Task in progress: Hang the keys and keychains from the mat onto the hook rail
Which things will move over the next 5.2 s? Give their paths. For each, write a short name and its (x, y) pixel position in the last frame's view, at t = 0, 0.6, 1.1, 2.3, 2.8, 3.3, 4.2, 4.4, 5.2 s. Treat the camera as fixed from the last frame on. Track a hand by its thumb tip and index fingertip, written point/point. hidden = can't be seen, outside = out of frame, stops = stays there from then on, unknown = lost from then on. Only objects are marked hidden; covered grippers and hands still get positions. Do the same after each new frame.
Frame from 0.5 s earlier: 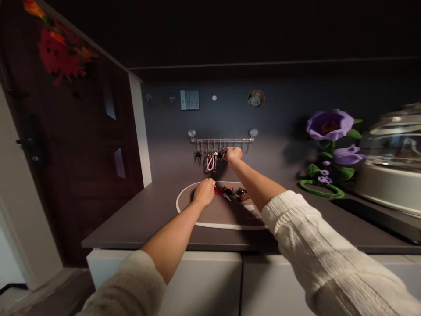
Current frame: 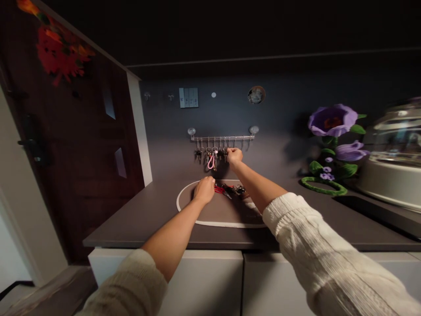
keychain with red strap: (219, 190) (219, 190) (219, 190) (219, 190) (218, 190) (215, 186) (217, 187) (218, 186) (228, 174)
left hand: (213, 180)/(214, 184) (212, 179)/(213, 183) (210, 180)/(212, 182) (215, 190)/(214, 191) (213, 184)/(214, 187) (213, 177)/(213, 180) (215, 172)/(215, 173) (214, 171)/(214, 172) (215, 180)/(216, 183)

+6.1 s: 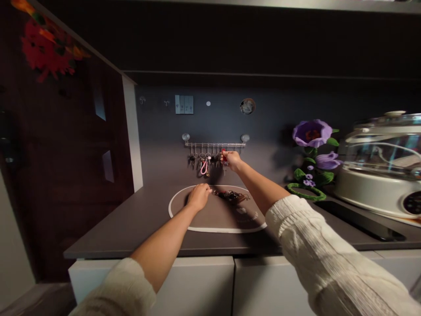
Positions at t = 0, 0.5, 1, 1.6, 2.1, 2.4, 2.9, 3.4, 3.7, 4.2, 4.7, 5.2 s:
left hand: (210, 190)/(210, 193) (210, 190)/(210, 192) (210, 190)/(210, 193) (210, 195)/(210, 196) (209, 197)/(208, 196) (209, 197)/(207, 194) (213, 193)/(213, 192) (215, 192)/(217, 192) (217, 190)/(219, 191) (221, 187)/(223, 188) (222, 184)/(223, 189) (220, 180)/(221, 184)

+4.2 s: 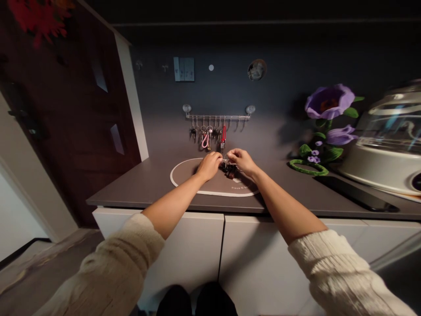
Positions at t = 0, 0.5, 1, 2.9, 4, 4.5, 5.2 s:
black-headed keys on a silver ring: (224, 166) (223, 168) (221, 164) (232, 136) hidden (229, 138) (229, 138)
left hand: (221, 158)/(223, 160) (222, 156)/(223, 160) (219, 151)/(221, 156) (216, 154)/(218, 159) (215, 154)/(217, 158) (216, 156)/(218, 160) (223, 167)/(220, 170)
right hand: (227, 154)/(229, 156) (225, 151)/(226, 154) (223, 154)/(223, 155) (232, 127)/(232, 129) unknown

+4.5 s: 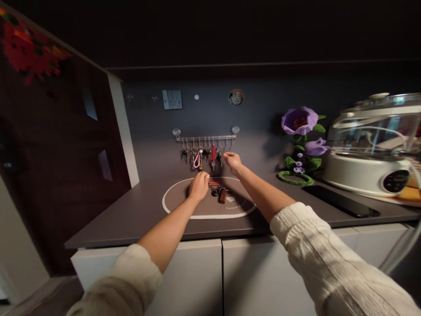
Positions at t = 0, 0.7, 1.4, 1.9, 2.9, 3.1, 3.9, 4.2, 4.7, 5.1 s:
keychain with brown leather fob: (221, 195) (221, 195) (220, 194) (218, 194) (218, 192) (217, 192) (219, 191) (220, 188) (230, 169) (230, 164)
left hand: (208, 175)/(210, 179) (215, 186)/(212, 189) (213, 187)/(213, 190) (210, 181)/(212, 183) (207, 175)/(208, 177) (207, 174)/(209, 175) (213, 175)/(213, 176) (211, 177)/(212, 179) stops
right hand: (221, 152)/(222, 155) (220, 179)/(221, 181) (218, 183)/(220, 185) (216, 184)/(219, 185) (216, 181)/(218, 183) (215, 182)/(216, 181) (217, 175)/(218, 175) (221, 168)/(222, 170) (227, 151)/(229, 154) unknown

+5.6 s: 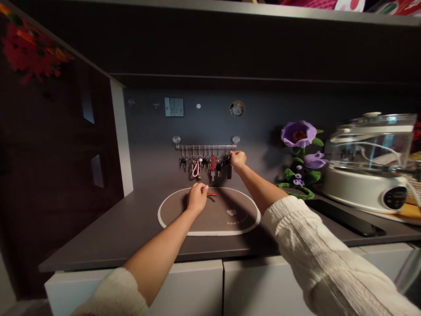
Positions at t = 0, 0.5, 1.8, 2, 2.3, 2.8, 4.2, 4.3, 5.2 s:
small key with thin red tag: (212, 196) (212, 196) (212, 196) (212, 196) (206, 193) (205, 195) (216, 185) (217, 184) (237, 159)
left hand: (207, 186)/(208, 191) (205, 186)/(207, 191) (199, 188)/(201, 190) (200, 189)/(201, 191) (199, 191)/(201, 192) (198, 193)/(201, 194) (206, 190)/(208, 192) (207, 191)/(208, 193) (210, 193)/(211, 197)
right hand: (230, 151)/(229, 154) (230, 156)/(228, 158) (213, 183)/(213, 184) (210, 192)/(210, 192) (209, 192)/(207, 188) (208, 192)/(205, 194) (216, 178)/(215, 179) (218, 176)/(218, 178) (236, 152)/(233, 156)

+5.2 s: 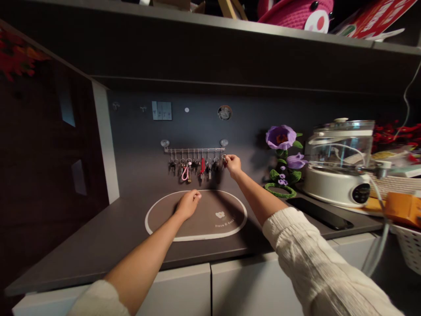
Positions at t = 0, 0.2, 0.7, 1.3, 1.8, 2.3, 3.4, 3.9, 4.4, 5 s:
keychain with brown leather fob: (216, 171) (216, 171) (216, 171) (216, 171) (216, 171) (216, 171) (212, 165) (207, 161) (207, 180) (213, 203)
keychain with pink loop strap: (185, 173) (185, 173) (185, 173) (185, 173) (185, 173) (185, 173) (188, 173) (190, 159) (185, 176) (179, 202)
left hand: (199, 196)/(200, 199) (199, 196)/(200, 199) (199, 196)/(200, 199) (199, 193)/(196, 179) (187, 212)/(166, 178) (182, 224)/(162, 187) (190, 162)/(181, 162) (188, 148)/(185, 150) unknown
right hand: (224, 154)/(222, 158) (226, 155)/(223, 157) (225, 160)/(222, 160) (219, 167)/(220, 161) (204, 206)/(217, 174) (205, 214)/(214, 181) (204, 163)/(217, 158) (208, 151)/(218, 151) (197, 170)/(203, 163) (195, 167)/(202, 166)

